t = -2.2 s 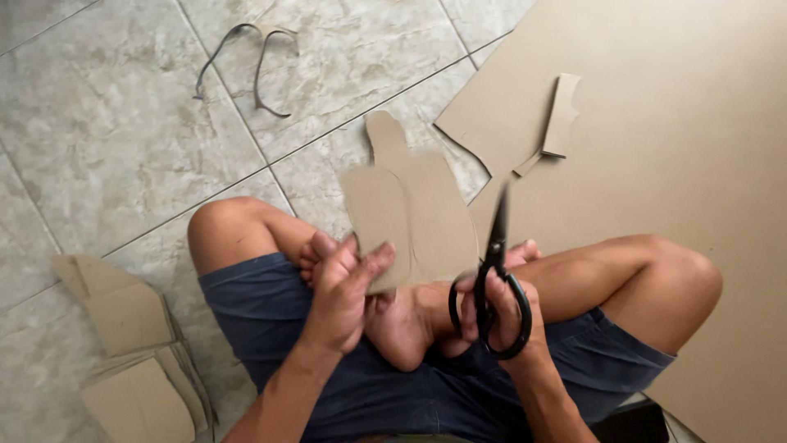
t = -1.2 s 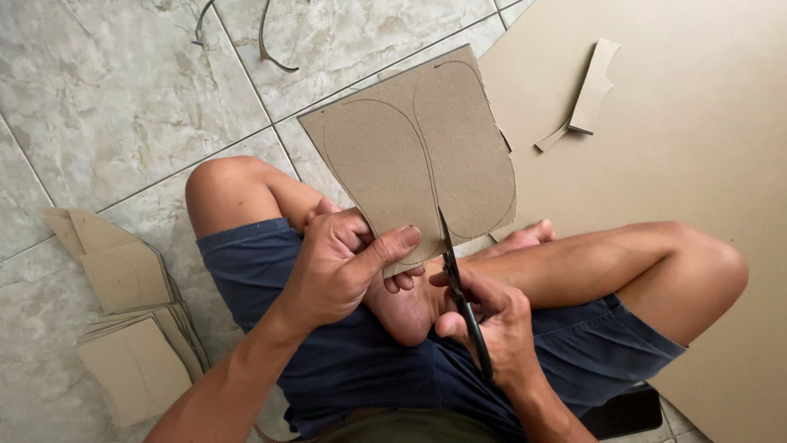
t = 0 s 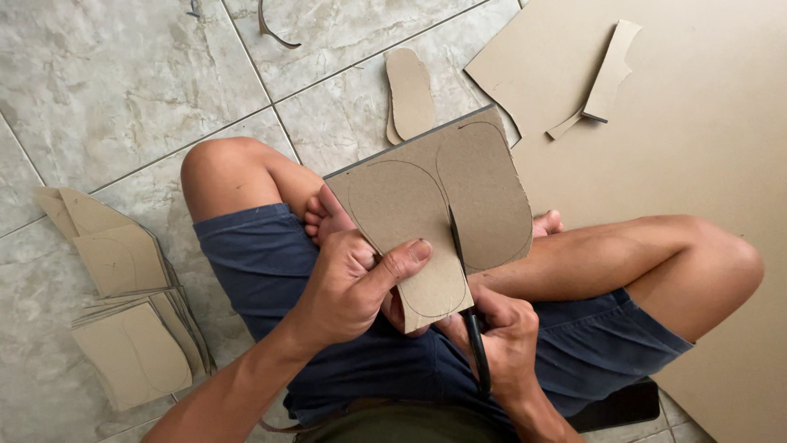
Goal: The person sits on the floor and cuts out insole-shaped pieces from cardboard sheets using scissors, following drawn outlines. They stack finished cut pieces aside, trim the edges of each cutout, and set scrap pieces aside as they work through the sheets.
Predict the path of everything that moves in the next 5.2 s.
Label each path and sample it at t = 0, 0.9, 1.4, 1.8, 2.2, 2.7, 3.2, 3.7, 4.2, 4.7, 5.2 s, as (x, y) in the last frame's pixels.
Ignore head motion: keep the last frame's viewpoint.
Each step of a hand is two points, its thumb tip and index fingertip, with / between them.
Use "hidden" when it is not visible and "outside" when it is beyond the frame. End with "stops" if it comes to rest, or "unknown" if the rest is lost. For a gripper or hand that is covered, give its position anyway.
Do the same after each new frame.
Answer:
cardboard insole cutout with dark backing: (408, 236) (422, 269) (423, 289) (421, 301) (412, 311) (395, 316) (393, 283) (383, 256) (377, 269) (375, 272) (372, 265)
cardboard piece with thin trailing strip: (486, 194) (499, 209) (505, 236) (508, 243) (506, 253) (497, 266) (497, 258) (495, 254) (399, 197) (401, 202) (420, 197)
left hand: (423, 253)/(426, 281) (412, 229)/(419, 239) (423, 242)/(431, 243) (430, 259)/(437, 257) (428, 270)/(418, 281) (423, 275)/(395, 291) (438, 243)/(443, 243) (418, 252)/(417, 208) (419, 269)/(425, 248) (416, 275)/(423, 254) (410, 271)/(412, 267)
right hand: (436, 311)/(446, 294) (449, 313)/(452, 297) (459, 315)/(463, 304) (457, 320)/(457, 300) (449, 329)/(457, 316) (448, 333)/(458, 318) (458, 329)/(453, 305) (451, 326)/(447, 292) (463, 334)/(449, 299) (470, 344)/(450, 301) (472, 350)/(447, 302)

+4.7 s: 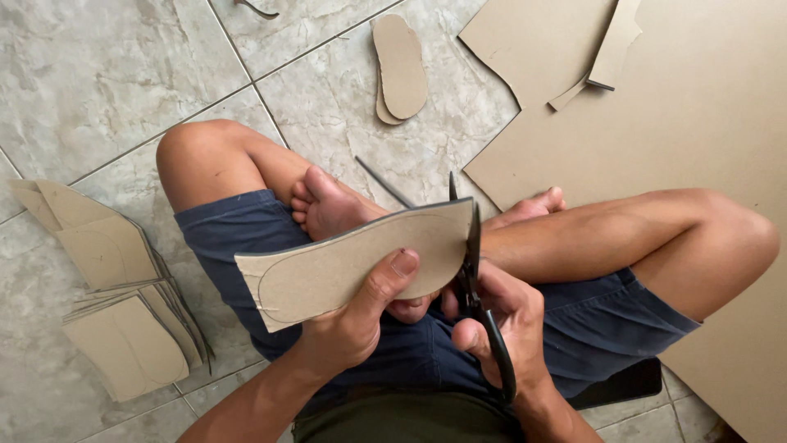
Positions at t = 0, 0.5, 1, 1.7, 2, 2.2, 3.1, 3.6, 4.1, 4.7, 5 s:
black scissors: (470, 283) (467, 282) (462, 291) (469, 297) (466, 308) (462, 313) (470, 316) (479, 323) (475, 286) (471, 306) (464, 310)
cardboard insole cutout with dark backing: (363, 262) (358, 255) (344, 232) (359, 213) (368, 223) (372, 231) (407, 278) (413, 295) (437, 319) (428, 336) (411, 338)
cardboard piece with thin trailing strip: (389, 186) (408, 180) (418, 175) (443, 171) (441, 177) (439, 185) (448, 216) (452, 232) (431, 211) (431, 212) (427, 226)
left hand: (406, 264)/(414, 241) (400, 261)/(402, 255) (391, 254)/(389, 247) (358, 215)/(366, 222) (369, 223)/(373, 239) (373, 231)/(379, 241) (406, 270)/(416, 278) (401, 250)/(412, 243) (423, 273)/(434, 256) (420, 280)/(438, 277) (418, 284)/(435, 283)
right hand: (464, 337)/(446, 288) (467, 343)/(443, 289) (466, 345)/(436, 288) (469, 353)/(452, 307) (462, 365)/(445, 314) (459, 370)/(452, 323) (438, 336)/(441, 298) (445, 332)/(456, 321) (447, 336)/(451, 316) (442, 331)/(437, 296) (446, 335)/(442, 301)

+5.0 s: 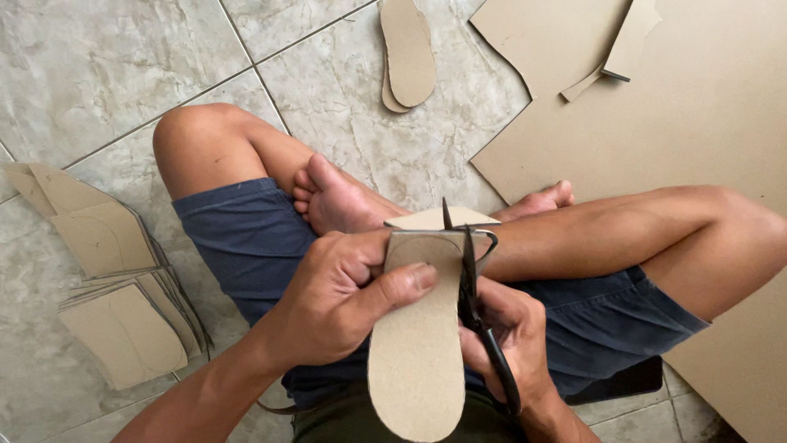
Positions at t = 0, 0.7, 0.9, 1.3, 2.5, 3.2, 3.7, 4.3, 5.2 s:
black scissors: (470, 305) (464, 306) (456, 303) (470, 269) (473, 291) (465, 296) (460, 294) (514, 265) (491, 258)
cardboard insole cutout with dark backing: (418, 335) (383, 335) (358, 325) (366, 248) (354, 261) (346, 237) (345, 227) (428, 248) (440, 231)
cardboard piece with thin trailing strip: (437, 219) (452, 217) (455, 217) (407, 162) (436, 191) (443, 196) (440, 197) (442, 207) (442, 207)
left hand: (427, 279)/(444, 279) (416, 284)/(433, 292) (387, 276)/(399, 290) (432, 242)/(388, 181) (409, 262)/(413, 275) (399, 256)/(403, 257) (392, 256)/(390, 266) (416, 245)/(434, 188) (425, 226)/(444, 204)
right hand: (451, 331)/(447, 296) (437, 339)/(446, 321) (439, 347)/(437, 320) (453, 325)/(448, 285) (468, 345)/(443, 286) (471, 357)/(439, 299) (458, 364)/(453, 322) (479, 318)/(464, 295) (461, 281)/(463, 259)

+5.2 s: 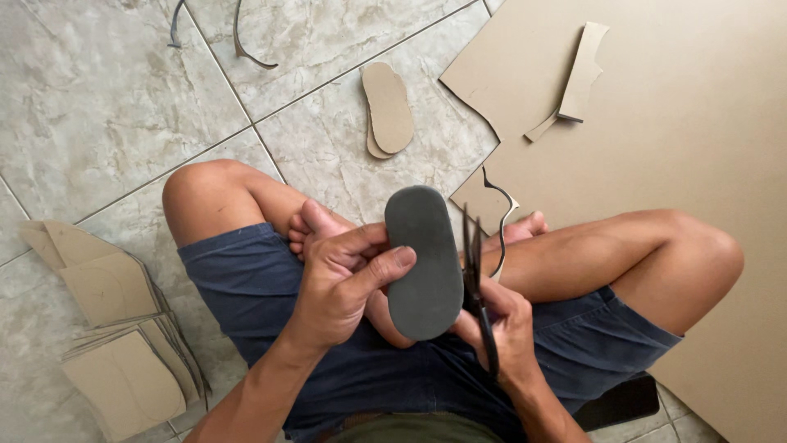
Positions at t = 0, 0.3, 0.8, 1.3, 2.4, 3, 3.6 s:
black scissors: (473, 285) (473, 295) (499, 271) (486, 224) (482, 205) stops
cardboard insole cutout with dark backing: (423, 262) (431, 264) (397, 140) (390, 123) stops
left hand: (406, 257)/(422, 237) (412, 259)/(430, 240) (392, 189)/(395, 135) (414, 191)/(396, 203) (420, 188)/(400, 204) (422, 196)/(400, 211) (423, 185)/(399, 214)
right hand: (447, 308)/(448, 288) (450, 302)/(452, 301) (476, 283)/(474, 289) (467, 239)/(482, 254) (459, 218)/(471, 229) stops

